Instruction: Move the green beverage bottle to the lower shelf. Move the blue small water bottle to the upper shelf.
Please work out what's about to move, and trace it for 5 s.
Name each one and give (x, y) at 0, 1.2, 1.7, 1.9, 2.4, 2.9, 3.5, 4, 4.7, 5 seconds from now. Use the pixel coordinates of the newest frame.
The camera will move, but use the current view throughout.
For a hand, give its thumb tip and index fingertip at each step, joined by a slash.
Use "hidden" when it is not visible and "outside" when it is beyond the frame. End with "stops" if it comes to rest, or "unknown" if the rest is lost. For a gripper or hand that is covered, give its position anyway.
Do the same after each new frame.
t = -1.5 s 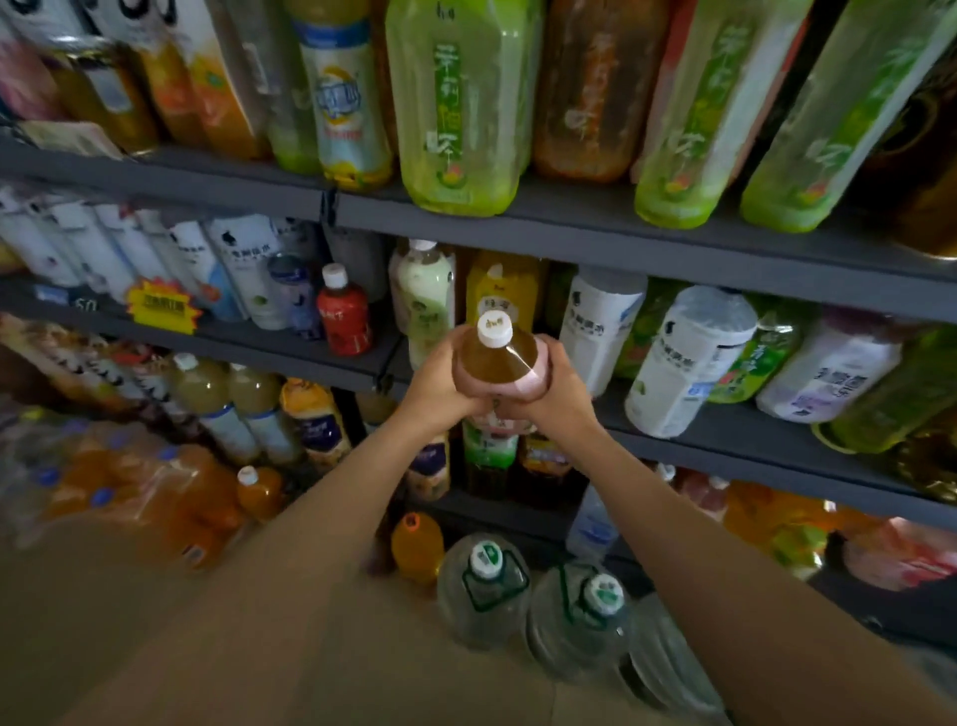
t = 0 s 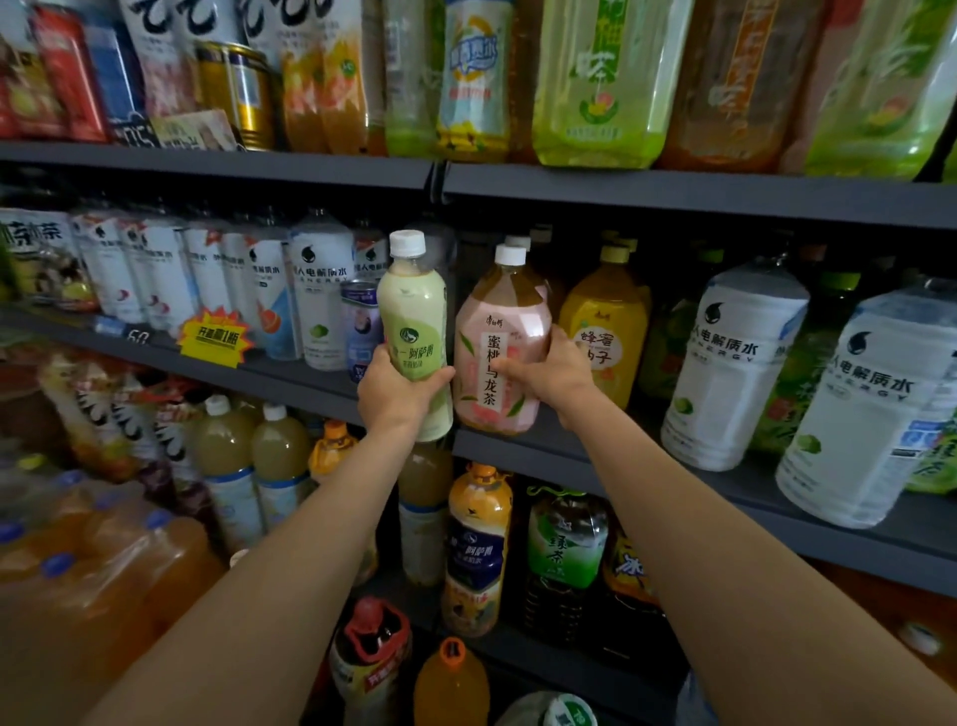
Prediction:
pink peach tea bottle: (501, 352) (520, 328) (520, 328) (520, 328) (520, 328) (520, 328) (520, 328) (520, 328) hidden hidden
pale green drink bottle: (414, 337) outside hidden hidden hidden hidden hidden outside outside outside
left hand: (450, 363)/(402, 350) outside unknown
right hand: (476, 361)/(529, 335) outside unknown

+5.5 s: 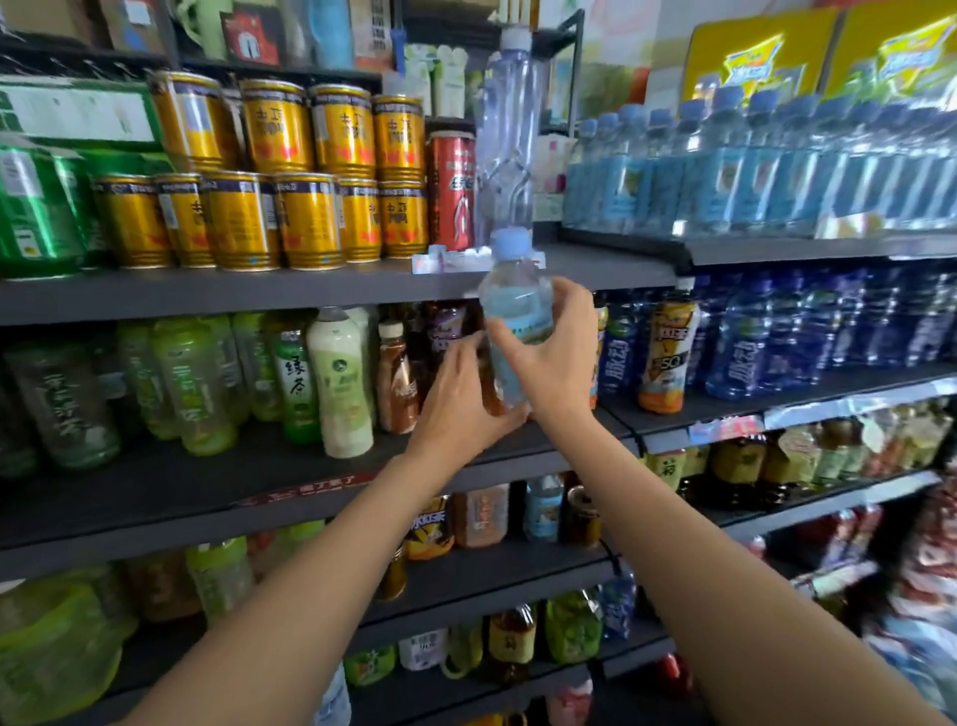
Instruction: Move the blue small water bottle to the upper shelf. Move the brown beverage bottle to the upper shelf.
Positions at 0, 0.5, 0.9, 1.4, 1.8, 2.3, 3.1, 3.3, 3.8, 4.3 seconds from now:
small light blue water bottle: (517, 317) (638, 153) (598, 172) (576, 176) (587, 177) (587, 177) (587, 177) (587, 177) hidden hidden
brown Nescafe bottle: (395, 380) (395, 380) (395, 380) (395, 380) (395, 380) (395, 380) (396, 379) (403, 384) (145, 378) outside
left hand: (529, 402)/(489, 328) (687, 220)/(647, 176) (668, 209)/(655, 190) (654, 205)/(637, 197) (629, 269)/(628, 250) (388, 428)/(380, 381) (346, 381)/(350, 338) (361, 401)/(356, 348) (215, 464)/(226, 424) outside
right hand: (490, 317)/(541, 287) (699, 166)/(738, 128) (692, 202)/(679, 190) (674, 234)/(653, 228) (647, 233)/(632, 243) (457, 421)/(454, 394) (395, 362)/(398, 320) (386, 365)/(415, 335) (101, 389)/(138, 357) unknown

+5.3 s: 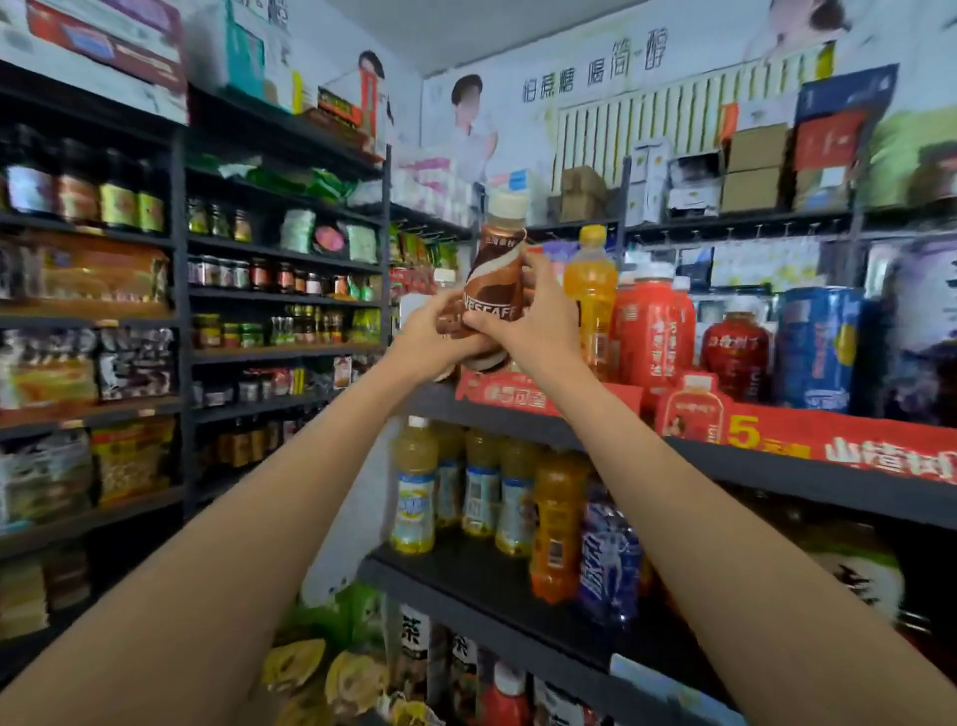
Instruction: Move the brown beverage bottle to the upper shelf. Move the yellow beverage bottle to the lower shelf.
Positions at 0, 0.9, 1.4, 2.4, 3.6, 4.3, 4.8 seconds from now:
brown Nescafe bottle: (493, 284) (449, 325) (457, 324) stops
yellow drink bottle with blue label: (503, 300) (503, 300) (503, 300) (498, 304) (386, 430) (440, 487) (434, 481)
left hand: (493, 338)/(478, 297) (443, 339)/(420, 318) (449, 338)/(431, 331) (476, 325)/(472, 299) (368, 435)/(374, 454) (445, 503)/(442, 509) (432, 470)/(430, 488)
right hand: (462, 315)/(510, 254) (432, 340)/(444, 297) (444, 356)/(441, 334) (480, 326)/(521, 317) (356, 470)/(406, 425) (436, 521)/(472, 508) (456, 516)/(473, 504)

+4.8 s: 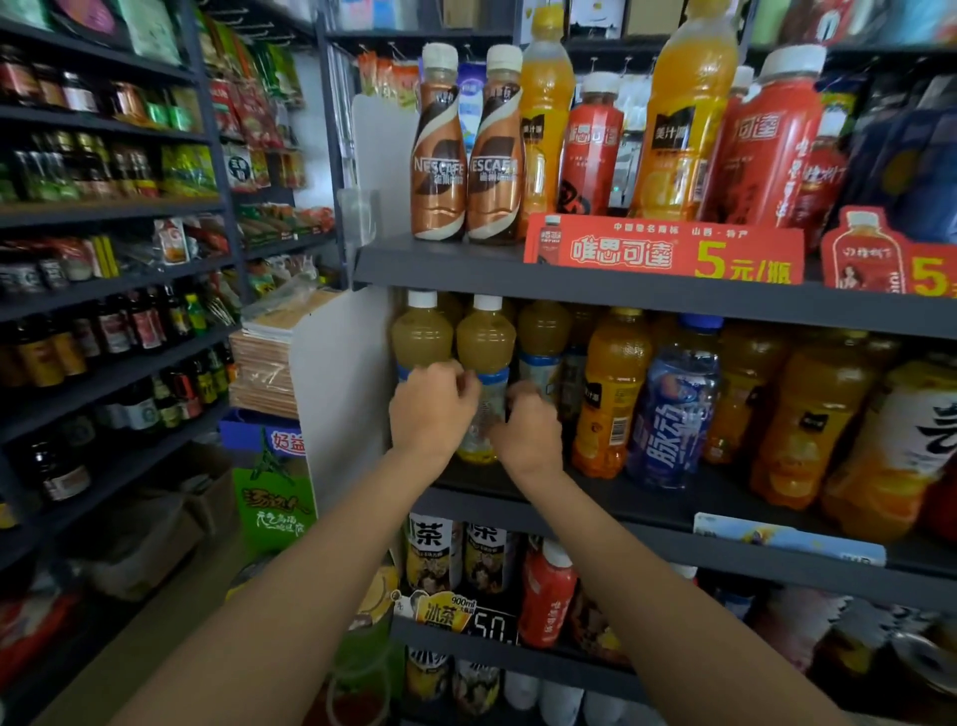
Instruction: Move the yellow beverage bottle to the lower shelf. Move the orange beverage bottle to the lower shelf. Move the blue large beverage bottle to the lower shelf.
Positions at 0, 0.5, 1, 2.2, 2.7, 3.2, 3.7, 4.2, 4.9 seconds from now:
orange juice bottle: (543, 120) (543, 120) (539, 134) outside (612, 432) (641, 413) (715, 411) (699, 411) (729, 403)
large dark blue drink bottle: (677, 403) (677, 403) (677, 403) (677, 403) (677, 403) (676, 405) (860, 440) (847, 443) (871, 464)
left hand: (466, 364)/(461, 386) (521, 101)/(509, 96) (519, 94)/(513, 30) outside (625, 465)/(616, 370) (655, 444)/(625, 363) (723, 421)/(668, 361) (693, 421)/(646, 388) (766, 517)/(748, 473)
right hand: (494, 413)/(507, 395) (584, 119)/(575, 109) (545, 34)/outside outside (677, 387)/(687, 338) (646, 402)/(696, 372) (803, 463)/(899, 404) (801, 477)/(881, 409) (815, 498)/(913, 431)

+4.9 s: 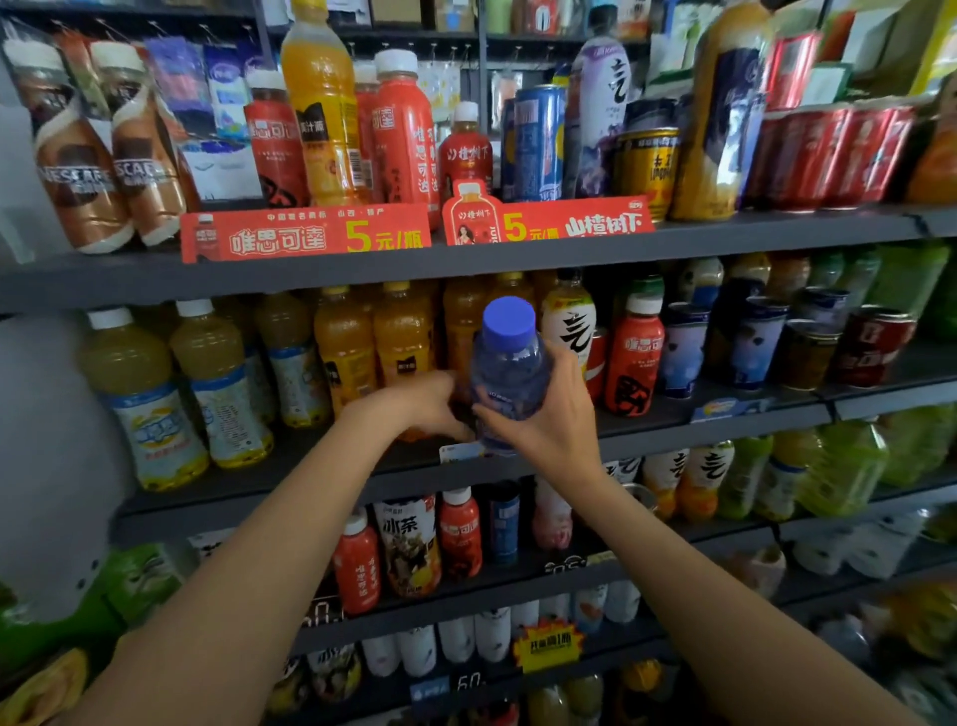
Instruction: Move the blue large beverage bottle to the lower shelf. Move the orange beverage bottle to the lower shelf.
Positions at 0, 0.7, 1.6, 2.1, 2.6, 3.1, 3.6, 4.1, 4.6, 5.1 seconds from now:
large dark blue drink bottle: (508, 371) outside outside outside outside outside stops
left hand: (469, 433)/(462, 403) outside outside outside outside outside outside outside outside outside
right hand: (476, 408)/(529, 341) outside outside outside outside outside outside outside outside outside

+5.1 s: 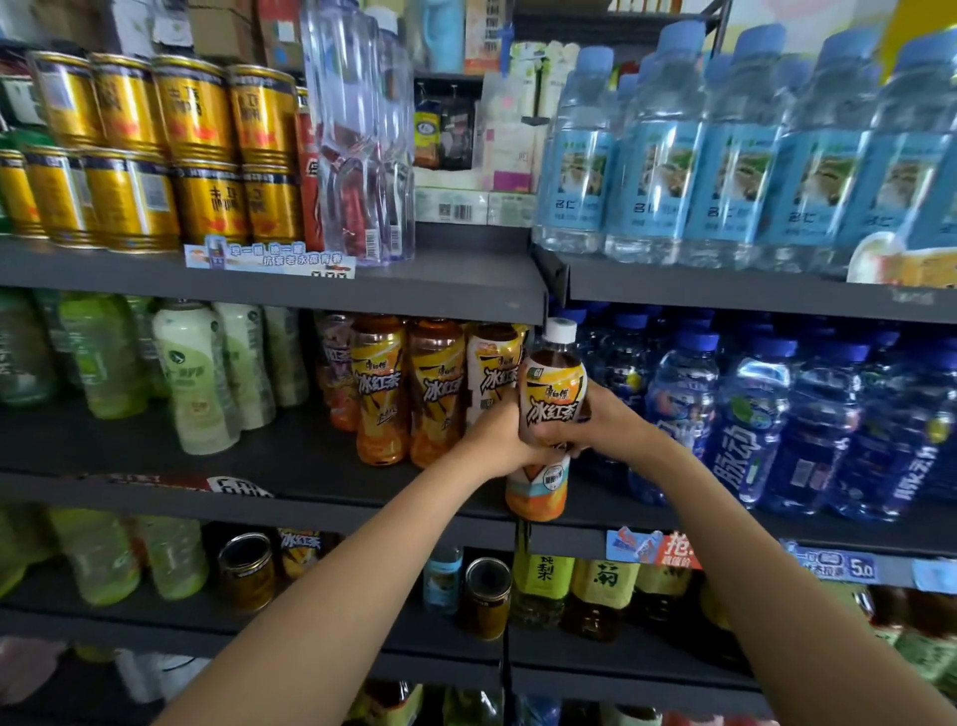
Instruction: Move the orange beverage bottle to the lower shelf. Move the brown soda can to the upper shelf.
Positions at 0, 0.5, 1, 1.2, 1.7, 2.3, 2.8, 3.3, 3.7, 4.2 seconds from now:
orange and white iced tea bottle: (547, 419) (563, 428) (491, 416) (490, 414) stops
golden brown can: (486, 597) (486, 597) (486, 597) (486, 597) (486, 597) (484, 589) (397, 665) outside outside (183, 209)
left hand: (568, 457)/(542, 400) (579, 462)/(543, 393) (501, 440)/(498, 403) (496, 441)/(486, 405) (463, 538)/(458, 526) (428, 660)/(439, 606) outside/(386, 661) outside outside (99, 188)/(107, 129)
right hand: (533, 432)/(537, 400) (549, 457)/(547, 377) (475, 419)/(489, 382) (478, 426)/(496, 381) (502, 507)/(510, 510) (478, 606)/(485, 567) (379, 681)/(405, 618) outside outside (115, 170)/(183, 146)

